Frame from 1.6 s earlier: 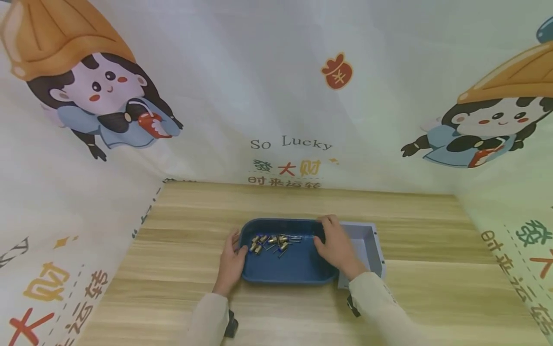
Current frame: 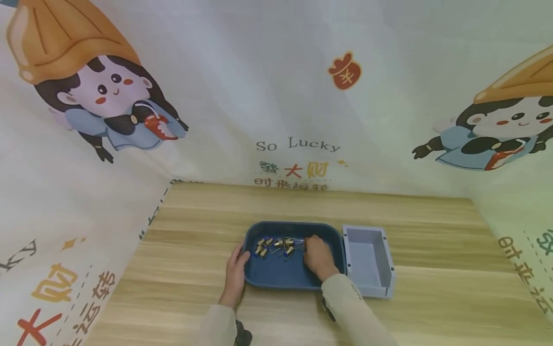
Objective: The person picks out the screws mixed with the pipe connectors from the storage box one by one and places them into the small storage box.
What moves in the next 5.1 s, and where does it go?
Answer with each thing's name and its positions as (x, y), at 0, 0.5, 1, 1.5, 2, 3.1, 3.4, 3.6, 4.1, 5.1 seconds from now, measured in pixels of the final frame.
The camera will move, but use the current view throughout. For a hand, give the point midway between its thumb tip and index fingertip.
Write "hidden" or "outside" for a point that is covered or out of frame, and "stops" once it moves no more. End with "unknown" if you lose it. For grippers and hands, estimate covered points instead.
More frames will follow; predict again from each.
small metal screw: hidden (302, 253) (305, 247) (318, 241) (334, 238) (357, 248) hidden hidden hidden hidden
right hand: (298, 245) (302, 251) (304, 244) (314, 240) (329, 237) (346, 245) (347, 253) (346, 256) (345, 257) (347, 242)

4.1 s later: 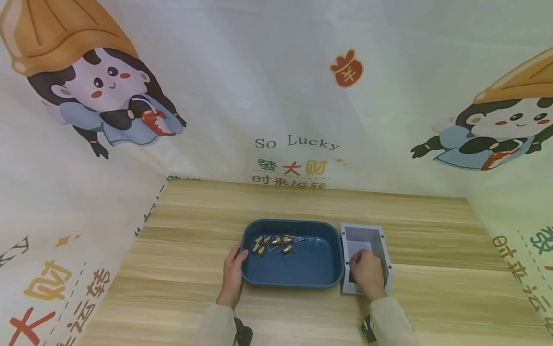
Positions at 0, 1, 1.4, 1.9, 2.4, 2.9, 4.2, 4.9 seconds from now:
right hand: (343, 255) (345, 240) (344, 235) (332, 228) (318, 228) (307, 235) (290, 244) (289, 244)

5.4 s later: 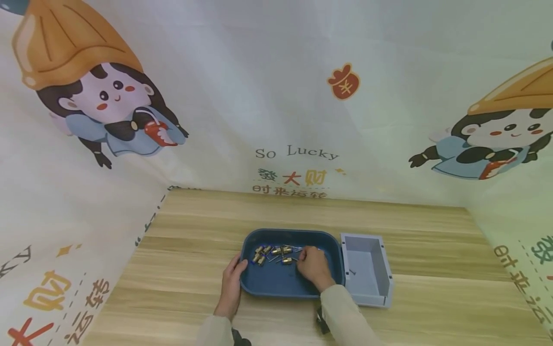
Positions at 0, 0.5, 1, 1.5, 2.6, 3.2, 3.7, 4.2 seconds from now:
small metal screw: (295, 259) (300, 255) (305, 255) (321, 255) (353, 259) hidden hidden hidden
right hand: (294, 256) (298, 251) (303, 252) (317, 253) (342, 253) (344, 260) (343, 263) (343, 265)

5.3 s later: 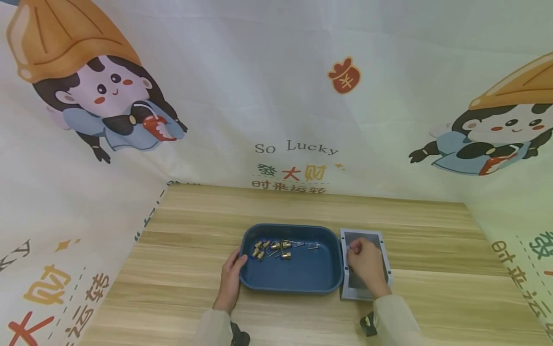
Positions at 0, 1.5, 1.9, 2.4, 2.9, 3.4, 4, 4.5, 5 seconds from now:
right hand: (339, 243) (312, 239) (308, 239) (303, 239) (302, 244) (302, 252) stops

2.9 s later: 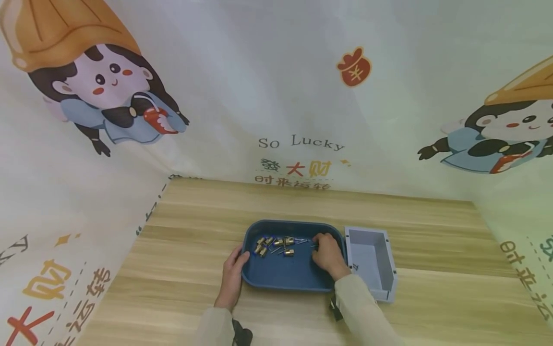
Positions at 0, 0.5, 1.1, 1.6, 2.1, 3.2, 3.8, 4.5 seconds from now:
small metal screw: (314, 246) (314, 248) (314, 251) (314, 251) (314, 252) (323, 251) (340, 250) (357, 251)
right hand: (305, 241) (305, 249) (305, 253) (305, 251) (303, 250) (314, 248) (330, 245) (344, 245)

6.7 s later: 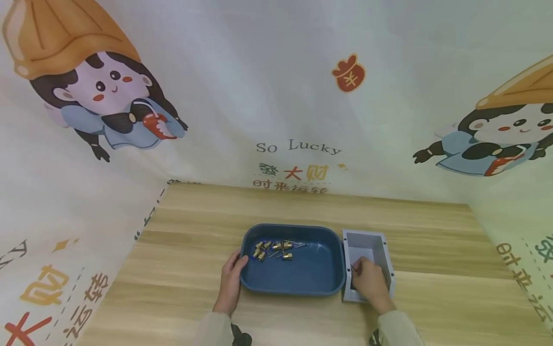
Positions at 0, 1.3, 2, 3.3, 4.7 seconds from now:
right hand: (344, 265) (344, 258) (337, 245) (307, 245) (295, 245)

